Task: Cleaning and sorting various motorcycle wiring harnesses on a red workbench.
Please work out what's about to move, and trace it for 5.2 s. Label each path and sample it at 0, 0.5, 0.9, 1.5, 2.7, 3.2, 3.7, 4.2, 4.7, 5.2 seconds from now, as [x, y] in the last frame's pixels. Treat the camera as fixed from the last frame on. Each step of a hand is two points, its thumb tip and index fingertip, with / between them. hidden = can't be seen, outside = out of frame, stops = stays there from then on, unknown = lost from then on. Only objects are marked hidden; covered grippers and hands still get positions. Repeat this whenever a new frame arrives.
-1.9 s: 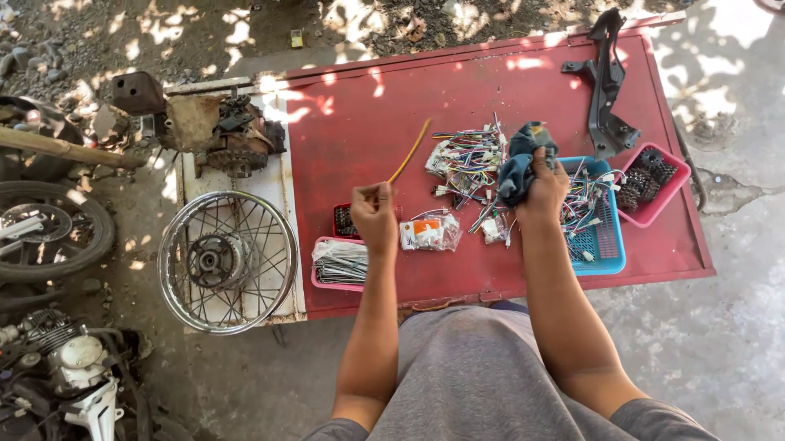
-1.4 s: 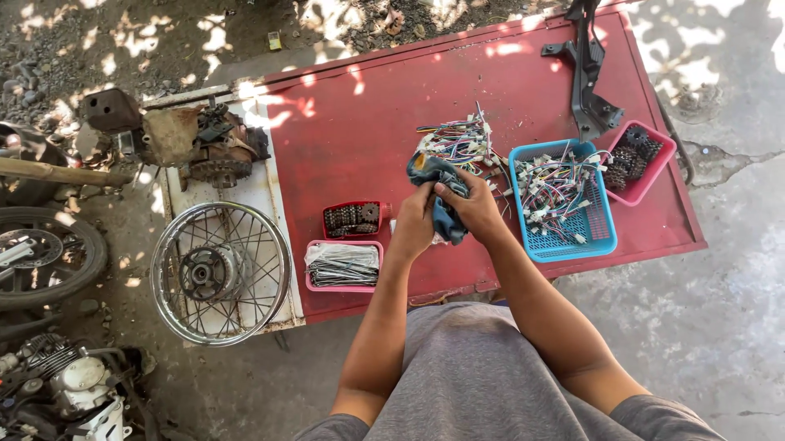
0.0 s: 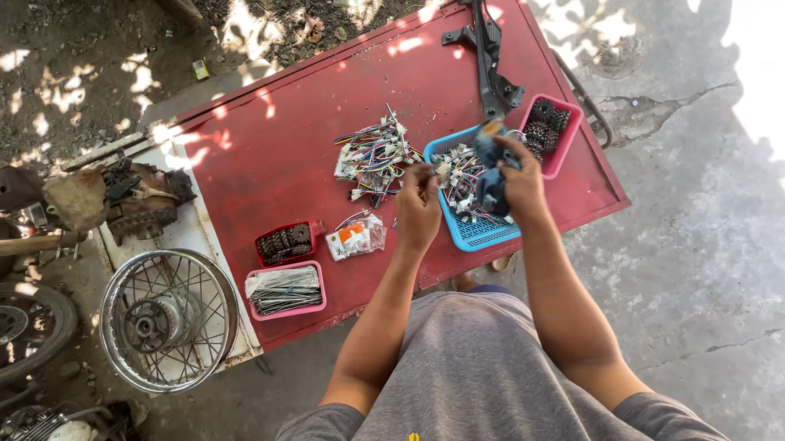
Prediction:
blue cleaning rag: [494, 168] [495, 236] [509, 205] [453, 197] [345, 274] [368, 262] [367, 262] [354, 239] [321, 215] [330, 207]
yellow wire harness with white connector: hidden [471, 178] [487, 167] hidden hidden hidden hidden hidden hidden hidden
multicolored wire harness with white connector: hidden hidden hidden hidden hidden [354, 243] [355, 243] [310, 234] [312, 199] [327, 177]
left hand: [438, 179]/[436, 166] [456, 160]/[451, 162] [464, 168]/[457, 161] [435, 196]/[435, 188] [338, 258]/[343, 254] [352, 250]/[352, 246] [358, 245]/[353, 236] [315, 238]/[306, 237] [310, 210]/[311, 205] [310, 200]/[307, 197]
right hand: [498, 160]/[494, 141] [476, 197]/[459, 203] [515, 165]/[503, 172] [466, 171]/[454, 157] [333, 257]/[334, 251] [355, 248]/[361, 231] [357, 254]/[357, 241] [353, 217]/[351, 221] [326, 198]/[324, 200] [328, 183]/[328, 190]

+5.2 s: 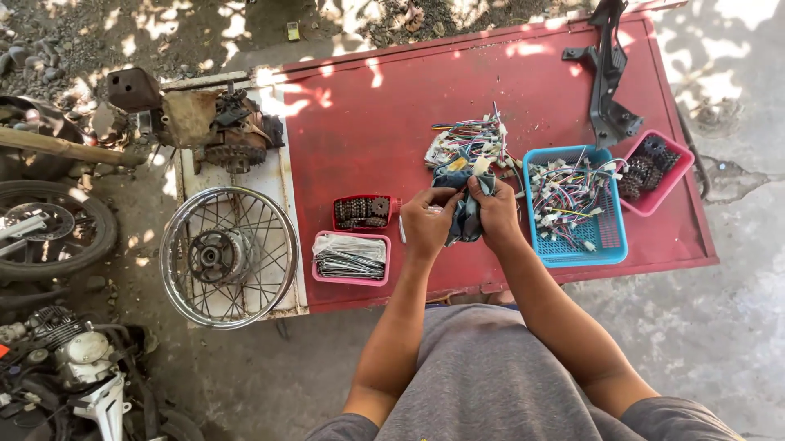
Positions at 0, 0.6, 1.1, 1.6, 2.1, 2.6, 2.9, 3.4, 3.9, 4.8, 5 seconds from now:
blue cleaning rag: [464, 206] [511, 216] [523, 219] [507, 216] [505, 209] [501, 211] [509, 225] [490, 206] [486, 223] [514, 206] [518, 165]
multicolored wire harness with white connector: [477, 173] [488, 169] [507, 173] [474, 168] [498, 163] [479, 164] [471, 177] [471, 172] [468, 169] [408, 162] [477, 163]
left hand: [458, 193]/[452, 189] [497, 174]/[487, 165] [510, 174]/[513, 176] [459, 153]/[463, 149] [508, 160]/[502, 150] [464, 151]/[475, 149] [441, 149]/[452, 147] [478, 169]/[482, 166] [477, 167]/[477, 159] [406, 155]/[414, 150] [475, 166]/[486, 168]
right hand: [470, 179]/[465, 186] [521, 179]/[505, 196] [516, 194]/[515, 194] [504, 195]/[508, 203] [504, 174]/[500, 166] [496, 183]/[495, 194] [498, 198]/[497, 204] [483, 185]/[481, 177] [487, 179]/[474, 185] [513, 170]/[504, 178] [555, 138]/[532, 136]

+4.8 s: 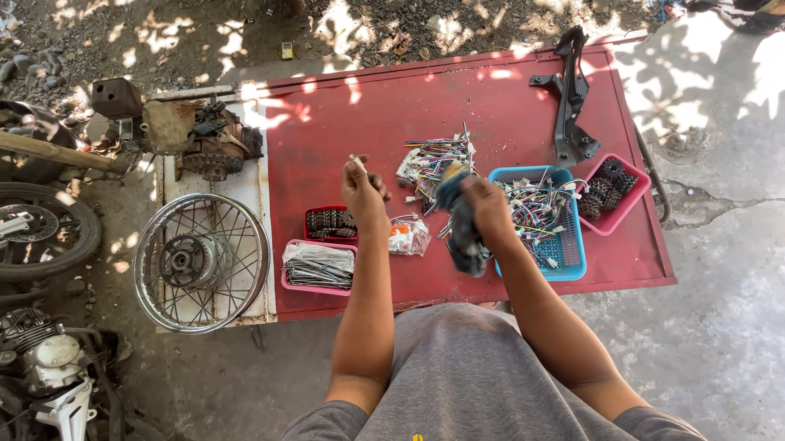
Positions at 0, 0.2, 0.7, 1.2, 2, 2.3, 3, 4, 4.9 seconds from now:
blue cleaning rag: [461, 220] [462, 180] [453, 185] [409, 195] [382, 203] [384, 205] [455, 199] [449, 196] [391, 199]
multicolored wire harness with white connector: [364, 173] [429, 179] hidden hidden hidden hidden hidden [425, 188] [364, 185]
left hand: [363, 166]/[371, 162] [427, 181]/[438, 183] [451, 197]/[450, 210] [404, 215]/[412, 215] [381, 223]/[386, 230] [377, 212]/[381, 218] [446, 204]/[442, 209] [425, 190]/[423, 190] [358, 190]/[372, 209]
right hand: [460, 186]/[454, 193] [495, 157]/[475, 155] [472, 163]/[461, 168] [410, 185]/[409, 181] [389, 199]/[386, 184] [386, 207]/[385, 190] [453, 186]/[455, 169] [459, 168]/[460, 158] [435, 166]/[396, 166]

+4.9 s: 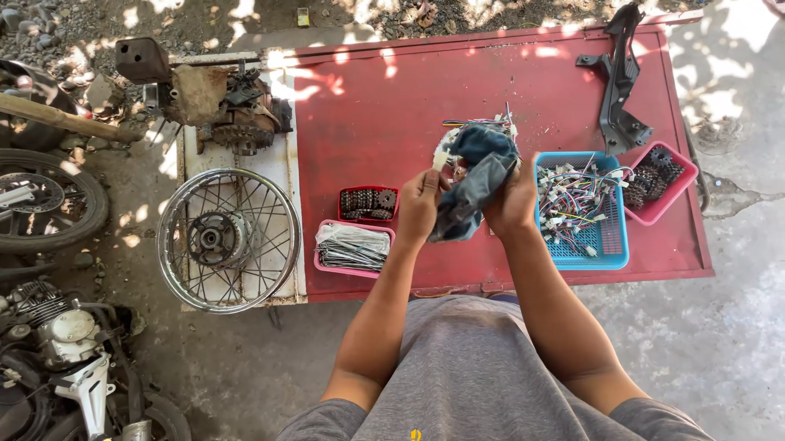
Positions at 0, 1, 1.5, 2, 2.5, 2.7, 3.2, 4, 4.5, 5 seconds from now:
blue cleaning rag: [475, 181] [525, 177] [542, 188] [516, 195] [478, 196] [465, 191] [466, 157] [515, 161] [522, 171] [530, 189]
multicolored wire harness with white connector: [439, 165] [547, 167] [529, 163] [510, 159] [467, 167] [429, 166] [437, 180] [425, 166] [495, 145] [513, 147]
left hand: [434, 170]/[446, 191] [541, 166]/[538, 187] [543, 171]/[548, 183] [507, 157]/[506, 158] [467, 166]/[467, 162] [417, 155]/[430, 158] [457, 172]/[457, 175] [422, 149]/[429, 143] [496, 146]/[503, 133] [520, 147]/[520, 133]
right hand: [530, 146]/[482, 146] [553, 158]/[534, 159] [556, 164]/[542, 169] [525, 166]/[515, 177] [471, 185]/[470, 182] [465, 178]/[463, 179] [484, 159]/[479, 146] [525, 155]/[528, 144] [527, 163]/[513, 137] [522, 164]/[509, 164]

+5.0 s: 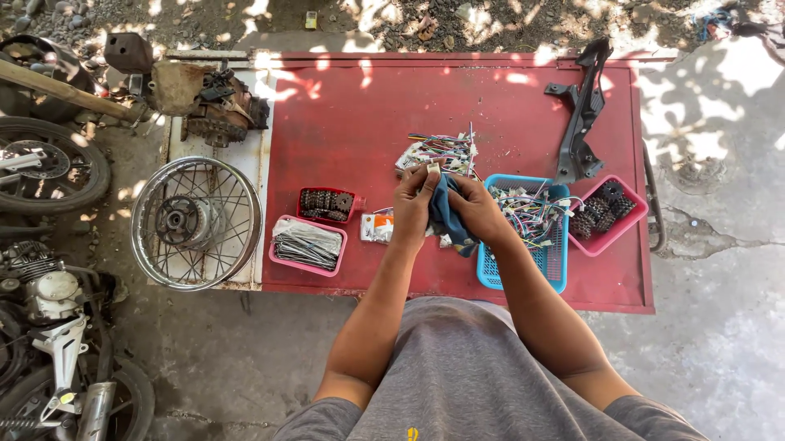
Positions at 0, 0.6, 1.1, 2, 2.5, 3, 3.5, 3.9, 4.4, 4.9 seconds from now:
blue cleaning rag: [449, 213] [453, 208] [460, 209] [482, 214] [541, 237] [556, 253] [486, 227] [436, 250] [433, 264] [419, 265]
multicolored wire harness with white connector: [433, 172] [434, 174] [441, 171] [440, 175] [520, 182] hidden hidden hidden hidden hidden
left hand: [435, 172]/[441, 160] [435, 169]/[443, 168] [444, 173]/[451, 173] [413, 156]/[424, 154] [499, 176]/[501, 171] [485, 180]/[484, 171] [474, 222]/[484, 224] [428, 241]/[431, 250] [416, 237]/[416, 241] [414, 247]/[413, 244]
right hand: [441, 189]/[433, 187] [450, 185]/[450, 196] [452, 188]/[447, 177] [483, 196]/[482, 191] [552, 201]/[568, 183] [581, 211]/[591, 207] [480, 211]/[495, 194] [436, 245]/[435, 233] [433, 254]/[431, 251] [416, 252]/[414, 248]

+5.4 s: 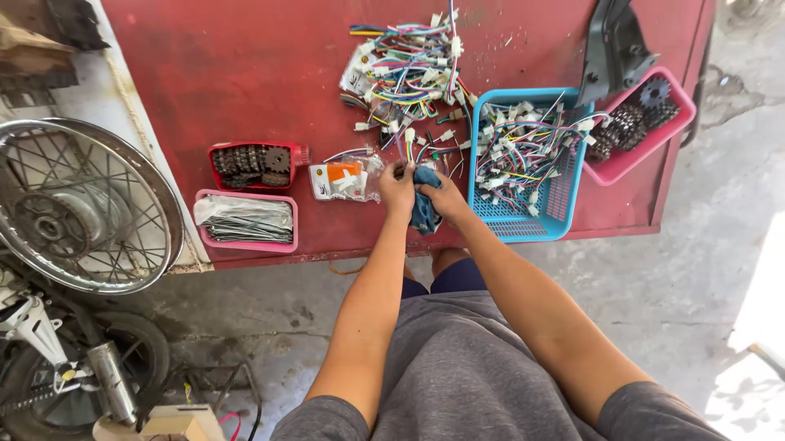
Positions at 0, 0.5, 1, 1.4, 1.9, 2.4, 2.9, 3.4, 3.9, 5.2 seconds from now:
blue cleaning rag: [424, 200] [479, 159] [499, 205] [492, 226] [497, 220] [487, 224] [506, 250] [521, 229] [517, 181] [474, 238]
thin wire harness with white connector: [408, 147] [431, 142] [447, 190] [464, 188] [445, 191] [444, 172] [441, 195] [409, 163] [456, 178] [342, 165]
left hand: [411, 161]/[409, 159] [433, 162]/[437, 175] [442, 201]/[445, 186] [467, 201]/[475, 184] [442, 189]/[447, 174] [444, 178]/[463, 172] [441, 191]/[453, 169] [415, 182]/[424, 168] [460, 200]/[464, 187] [329, 148]/[345, 143]
right hand: [417, 187]/[415, 176] [498, 149]/[482, 140] [491, 191]/[485, 185] [484, 218]/[486, 210] [488, 214]/[487, 205] [470, 216]/[476, 202] [479, 245]/[476, 233] [521, 216]/[537, 158] [550, 167]/[531, 141] [466, 229]/[470, 222]

